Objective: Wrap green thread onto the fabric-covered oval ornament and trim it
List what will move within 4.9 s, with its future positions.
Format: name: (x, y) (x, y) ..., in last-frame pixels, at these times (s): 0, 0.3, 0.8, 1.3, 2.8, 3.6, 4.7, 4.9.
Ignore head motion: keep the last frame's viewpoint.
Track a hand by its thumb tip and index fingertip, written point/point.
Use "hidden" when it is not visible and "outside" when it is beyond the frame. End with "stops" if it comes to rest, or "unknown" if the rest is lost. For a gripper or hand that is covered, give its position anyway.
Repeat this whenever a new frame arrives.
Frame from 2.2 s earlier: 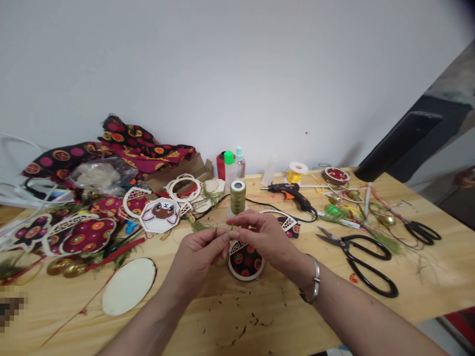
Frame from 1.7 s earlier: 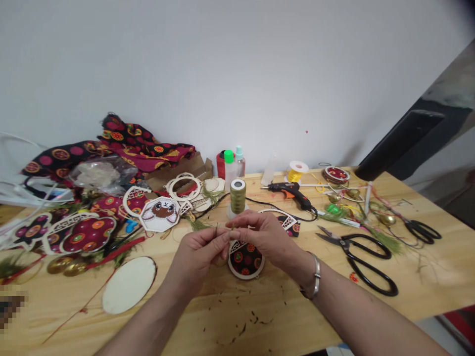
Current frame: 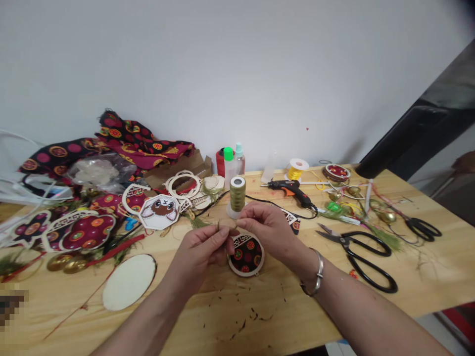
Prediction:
length of green thread: (232, 227) (236, 226) (228, 237) (233, 230) (223, 225) (218, 223) (220, 224) (221, 242)
left hand: (230, 229)/(234, 242) (221, 221)/(229, 220) (206, 217)/(211, 205) (231, 234)/(238, 224) (208, 214)/(216, 213) (187, 207)/(179, 212) (184, 206)/(179, 215) (206, 214)/(201, 217)
right hand: (236, 221)/(243, 228) (245, 210)/(250, 219) (244, 212)/(249, 222) (238, 224)/(238, 230) (233, 231)/(233, 240) (242, 218)/(239, 224) (244, 215)/(244, 221) (241, 220)/(241, 226)

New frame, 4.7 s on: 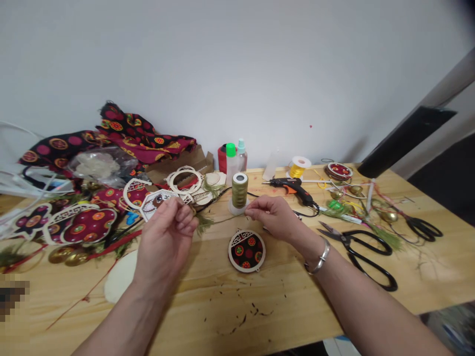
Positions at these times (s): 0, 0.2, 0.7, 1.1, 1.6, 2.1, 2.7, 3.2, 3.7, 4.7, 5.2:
large black scissors: (355, 246) (355, 246) (355, 246) (355, 246) (355, 246) (355, 246) (357, 248) (356, 247) (337, 250) (263, 263) (263, 263)
length of green thread: (222, 220) (223, 238) (227, 230) (230, 231) (232, 228) (224, 234) (223, 233) (222, 231) (222, 231) (224, 234) (224, 235)
left hand: (186, 201)/(181, 210) (208, 210)/(203, 212) (230, 218)/(235, 224) (239, 227)/(237, 235) (236, 227)/(237, 229) (233, 222)/(233, 225) (233, 222)/(231, 224) (229, 219)/(228, 222) (230, 219)/(229, 222) (232, 223)/(234, 225) (234, 224)/(235, 227)
right hand: (245, 212)/(245, 218) (243, 216)/(243, 222) (239, 225)/(236, 234) (237, 226)/(237, 233) (241, 220)/(238, 227) (264, 202)/(256, 200) (353, 251)/(343, 239) (364, 255)/(353, 238) unknown

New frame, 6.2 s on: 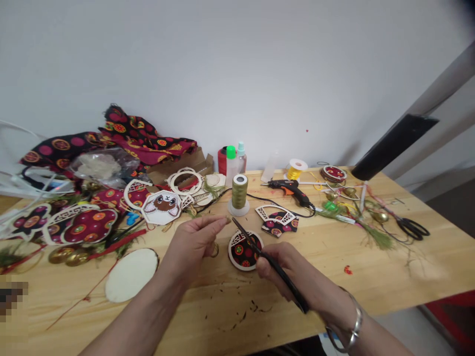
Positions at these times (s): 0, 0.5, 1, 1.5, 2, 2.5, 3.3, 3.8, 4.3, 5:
large black scissors: (267, 260) (314, 280) (352, 252) (347, 249) stops
length of green thread: (222, 230) (212, 234) (213, 235) (212, 236) (214, 235) (215, 235) (212, 232) (208, 233) (208, 234) (215, 230)
left hand: (228, 218)/(227, 221) (216, 210)/(215, 214) (218, 211)/(217, 215) (219, 212)/(217, 217) (219, 212)/(218, 215) (220, 212)/(219, 215) (217, 210)/(217, 216) (214, 209)/(215, 215) (211, 209)/(214, 213) (218, 212)/(217, 217)
right hand: (251, 263)/(268, 280) (315, 288)/(316, 284) (352, 252)/(363, 263) (247, 236)/(248, 242) (246, 238)/(247, 243) (243, 236)/(247, 240) (231, 185)/(233, 192) (265, 64)/(269, 73) unknown

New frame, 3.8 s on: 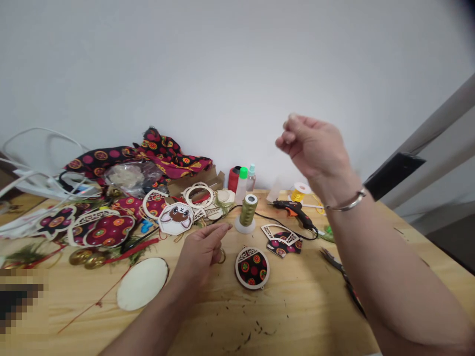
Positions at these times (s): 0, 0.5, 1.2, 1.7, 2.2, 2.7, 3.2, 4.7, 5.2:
length of green thread: (223, 246) (223, 247) (229, 244) (232, 243) (232, 243) (231, 242) (229, 240) (236, 239) (236, 241)
right hand: (286, 117)/(289, 124) (384, 57)/(363, 102) (238, 232)/(240, 239) (237, 232)/(239, 239) (237, 231)/(238, 236) (230, 254)/(231, 253) (233, 236)/(234, 239) (239, 230)/(234, 222) (239, 232)/(235, 229)

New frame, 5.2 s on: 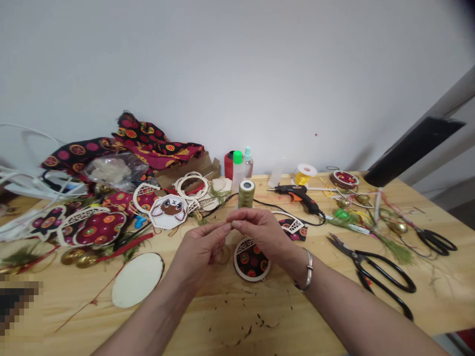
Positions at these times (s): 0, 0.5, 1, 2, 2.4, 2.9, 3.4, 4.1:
length of green thread: (229, 234) (230, 235) (231, 232) (232, 233) (229, 231) (229, 233) (231, 234) (253, 221)
left hand: (231, 224)/(233, 226) (231, 224)/(233, 229) (230, 223)/(237, 227) (235, 225)/(236, 227) (230, 221)/(232, 225) (233, 223)/(235, 226) (230, 222)/(236, 220) (216, 218)/(219, 206)
right hand: (231, 224)/(227, 221) (233, 222)/(233, 224) (237, 217)/(237, 224) (239, 214)/(240, 224) (241, 210)/(232, 216) (231, 223)/(229, 221) (240, 214)/(239, 217) (253, 214)/(253, 216)

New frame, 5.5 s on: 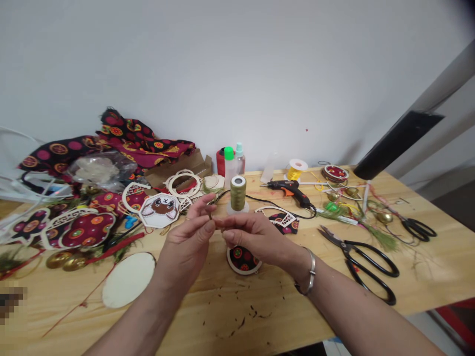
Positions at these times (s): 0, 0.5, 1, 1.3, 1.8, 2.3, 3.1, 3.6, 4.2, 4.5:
length of green thread: (220, 228) (209, 212) (210, 207) (211, 208) (224, 240) (224, 235) (225, 233) (221, 238) stops
left hand: (215, 221)/(216, 221) (172, 200)/(176, 202) (153, 200)/(149, 199) (156, 199)/(149, 198) (205, 211)/(207, 212) (226, 221)/(233, 229) (229, 227)/(230, 227) (229, 225)/(229, 227) stops
right hand: (222, 234)/(208, 229) (233, 218)/(228, 226) (242, 204)/(240, 213) (243, 204)/(241, 213) (239, 213)/(236, 221) (234, 228)/(234, 239) (238, 220)/(241, 230) (251, 206)/(248, 208) (358, 262)/(353, 254) (361, 262)/(354, 248)

